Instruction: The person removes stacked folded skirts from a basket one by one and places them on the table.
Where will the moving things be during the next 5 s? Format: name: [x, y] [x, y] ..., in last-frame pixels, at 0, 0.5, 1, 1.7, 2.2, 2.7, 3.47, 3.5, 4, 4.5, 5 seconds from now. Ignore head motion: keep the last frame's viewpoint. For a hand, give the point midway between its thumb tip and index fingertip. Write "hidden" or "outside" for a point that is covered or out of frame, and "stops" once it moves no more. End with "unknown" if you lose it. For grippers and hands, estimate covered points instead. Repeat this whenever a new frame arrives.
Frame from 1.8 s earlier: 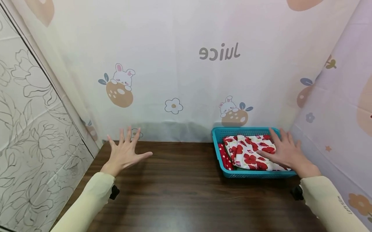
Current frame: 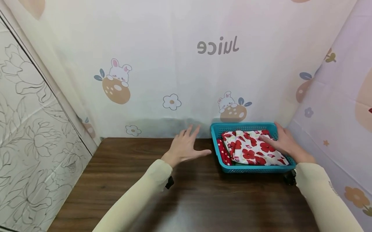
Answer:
left hand: [211, 138] [239, 137] [250, 143] [251, 149] [244, 148] [243, 156] [245, 148] [245, 148] [246, 152] [244, 147] [247, 150]
right hand: [276, 130] [279, 134] [279, 141] [275, 147] [278, 147] [278, 148] [275, 150] [275, 150] [273, 150] [271, 148] [270, 148]

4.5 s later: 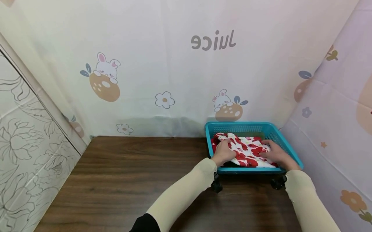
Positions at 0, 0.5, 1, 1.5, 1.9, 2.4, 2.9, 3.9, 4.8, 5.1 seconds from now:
white skirt with red flowers: [246, 150] [245, 150] [245, 149] [243, 143] [238, 136] [224, 132] [199, 133] [162, 138] [146, 147] [142, 149]
left hand: [240, 148] [242, 151] [241, 143] [237, 137] [232, 131] [216, 128] [193, 132] [155, 136] [138, 144] [135, 146]
right hand: [268, 149] [266, 148] [262, 145] [261, 138] [258, 129] [244, 123] [218, 123] [181, 133] [164, 143] [160, 146]

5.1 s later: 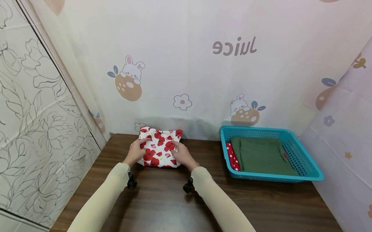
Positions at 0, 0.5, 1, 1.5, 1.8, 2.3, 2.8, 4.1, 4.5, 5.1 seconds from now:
white skirt with red flowers: [159, 148] [155, 149] [155, 150] [155, 151] [154, 151] [151, 151] stops
left hand: [152, 145] [148, 146] [147, 147] [142, 151] [140, 151] [138, 151] [159, 142] unknown
right hand: [176, 146] [171, 149] [170, 152] [175, 155] [172, 155] [170, 155] [182, 145] [262, 139] [279, 143] [286, 147]

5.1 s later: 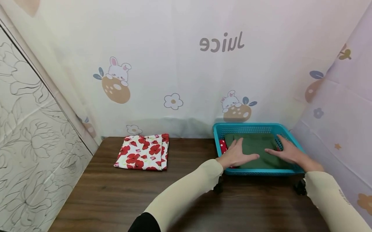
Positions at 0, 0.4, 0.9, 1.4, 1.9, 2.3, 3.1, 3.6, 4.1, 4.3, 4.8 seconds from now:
olive green skirt: [255, 151] [255, 151] [255, 151] [257, 153] [257, 155] [259, 152] [252, 148] [236, 144] [215, 143] [206, 143] [188, 141]
left hand: [257, 146] [253, 149] [249, 150] [254, 149] [254, 152] [255, 146] [243, 137] [231, 134] [209, 135] [200, 135] [184, 134]
right hand: [279, 141] [281, 146] [281, 148] [273, 148] [273, 155] [273, 150] [266, 144] [252, 138] [231, 136] [222, 135] [205, 135]

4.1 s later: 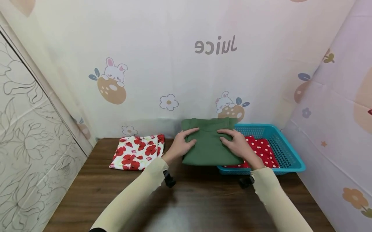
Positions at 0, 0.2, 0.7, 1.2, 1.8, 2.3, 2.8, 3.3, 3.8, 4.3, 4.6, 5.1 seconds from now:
olive green skirt: [210, 141] [201, 141] [184, 140] [183, 150] [181, 154] stops
left hand: [204, 134] [195, 134] [180, 134] [179, 144] [177, 148] [175, 147] [175, 148] [172, 146] [173, 150] [195, 149] [211, 147] [236, 141]
right hand: [225, 135] [217, 135] [200, 135] [196, 144] [195, 149] [193, 148] [198, 147] [194, 142] [191, 147] [215, 152] [232, 148] [253, 140]

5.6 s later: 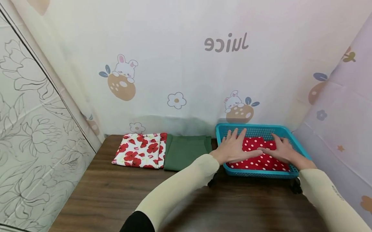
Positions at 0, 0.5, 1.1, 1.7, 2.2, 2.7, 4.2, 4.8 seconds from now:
red polka-dot skirt: [255, 155] [255, 155] [255, 155] [255, 153] [255, 153] [255, 153] [259, 155] [264, 152]
left hand: [259, 141] [260, 145] [256, 148] [245, 146] [242, 146] [241, 149] [254, 156] [254, 144]
right hand: [274, 143] [277, 147] [277, 149] [280, 147] [281, 151] [281, 155] [277, 156] [283, 149]

